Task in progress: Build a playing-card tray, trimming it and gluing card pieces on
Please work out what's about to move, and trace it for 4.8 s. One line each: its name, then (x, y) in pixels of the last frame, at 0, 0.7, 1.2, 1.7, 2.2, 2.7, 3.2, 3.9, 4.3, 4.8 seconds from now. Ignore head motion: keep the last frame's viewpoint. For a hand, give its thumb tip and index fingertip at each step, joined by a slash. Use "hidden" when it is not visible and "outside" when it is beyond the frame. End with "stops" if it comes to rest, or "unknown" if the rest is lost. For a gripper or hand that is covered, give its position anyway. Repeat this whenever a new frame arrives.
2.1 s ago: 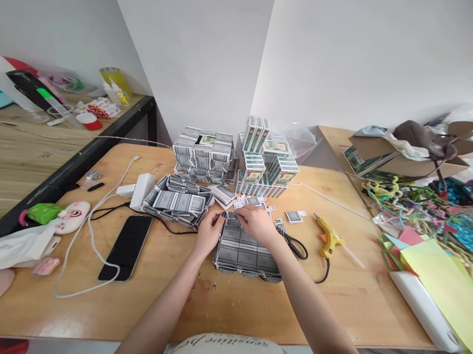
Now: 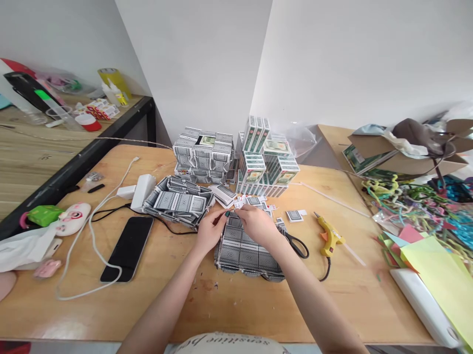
left hand: (228, 216)/(232, 211) (226, 219)/(230, 214) (226, 234)/(229, 213) (225, 232)/(230, 215) stops

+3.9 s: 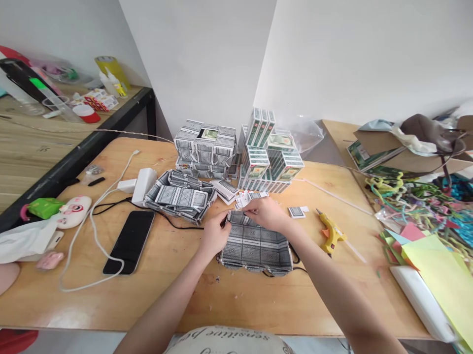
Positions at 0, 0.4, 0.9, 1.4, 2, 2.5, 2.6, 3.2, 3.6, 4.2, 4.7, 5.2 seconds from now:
right hand: (249, 212)/(242, 214) (248, 213)/(243, 213) (246, 214)/(244, 215) (248, 216)/(244, 218) (243, 216)/(238, 215) (241, 215)/(233, 212) (240, 217)/(234, 215) (237, 218)/(235, 219) (236, 219)/(233, 218) (242, 216)/(235, 216) (239, 217)/(231, 216) (254, 219)/(247, 218)

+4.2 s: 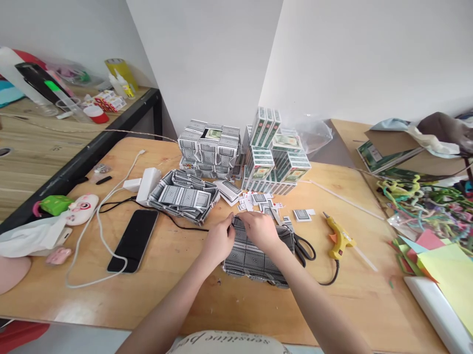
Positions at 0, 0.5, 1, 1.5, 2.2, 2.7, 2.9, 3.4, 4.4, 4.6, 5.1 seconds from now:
folded playing-card piece: (259, 198) (259, 198) (259, 198) (259, 198) (263, 203) (274, 206) (272, 205) (265, 216) (257, 223) stops
left hand: (231, 227)/(234, 213) (234, 229)/(237, 213) (231, 227)/(235, 215) (243, 224)/(248, 214) (242, 221)/(247, 221) stops
right hand: (246, 218)/(238, 217) (242, 219)/(234, 217) (257, 221)/(250, 220) (257, 212)/(252, 214) (263, 211)/(263, 200) (273, 207)/(272, 205) (281, 202)/(279, 205) (276, 216)/(269, 216) (261, 222)/(258, 222) (262, 221)/(259, 219) (263, 221)/(261, 224)

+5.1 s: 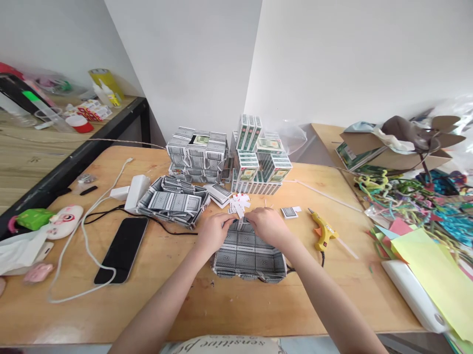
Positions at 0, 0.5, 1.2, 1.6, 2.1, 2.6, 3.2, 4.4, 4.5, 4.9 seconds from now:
left hand: (231, 220)/(237, 219) (242, 231)/(243, 224) (242, 227)/(242, 227) (243, 226)/(243, 226) stops
right hand: (252, 220)/(250, 224) (249, 221)/(247, 225) (250, 223)/(246, 226) (248, 223)/(246, 227) (250, 220)/(248, 225) (251, 222)/(247, 225) (247, 221)/(241, 224) (258, 219)/(252, 222) stops

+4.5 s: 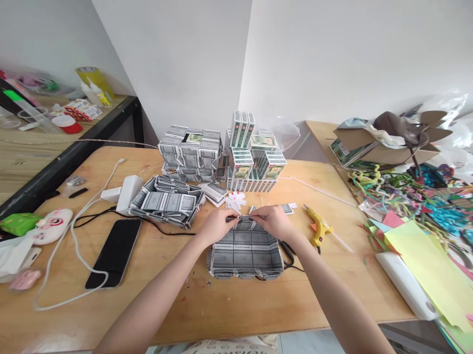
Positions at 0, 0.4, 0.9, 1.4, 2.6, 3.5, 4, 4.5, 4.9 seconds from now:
left hand: (238, 221)/(241, 219) (237, 221)/(240, 221) (236, 222)/(240, 220) (234, 223)/(240, 219) (234, 223)/(240, 220) (234, 222)/(239, 218) (230, 223)/(234, 223) (234, 223)/(237, 224) (224, 221)/(225, 227)
right hand: (253, 217)/(248, 219) (253, 217)/(248, 220) (255, 218)/(253, 225) (246, 220)/(243, 223) (246, 218)/(241, 217) (245, 221)/(240, 220) (246, 220)/(242, 224) (245, 222)/(241, 225) (260, 206)/(257, 204)

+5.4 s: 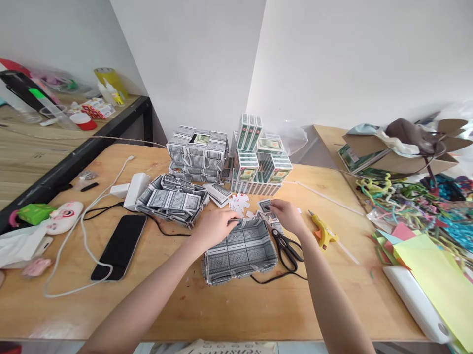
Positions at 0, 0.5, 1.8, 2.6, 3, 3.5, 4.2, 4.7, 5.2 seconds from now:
woven playing-card tray: (239, 250) (240, 249) (239, 249) (239, 250) (239, 250) (239, 250) (241, 250) (238, 248) (247, 242)
folded playing-card piece: (265, 206) (261, 213) (254, 218) (250, 217) hidden hidden hidden hidden hidden
left hand: (237, 222)/(242, 220) (245, 220)/(245, 222) (246, 222)/(247, 222) (244, 218)/(244, 221) (245, 220)/(244, 222) (246, 220)/(244, 224) (245, 222)/(248, 222) (238, 231)/(245, 227) (238, 235)/(242, 237)
right hand: (270, 208)/(267, 212) (267, 212)/(261, 215) (259, 216)/(256, 217) (255, 218)/(255, 219) (261, 219)/(254, 218) (263, 220)/(254, 216) (270, 224)/(277, 224) (268, 224)/(269, 220) (267, 212)/(264, 208)

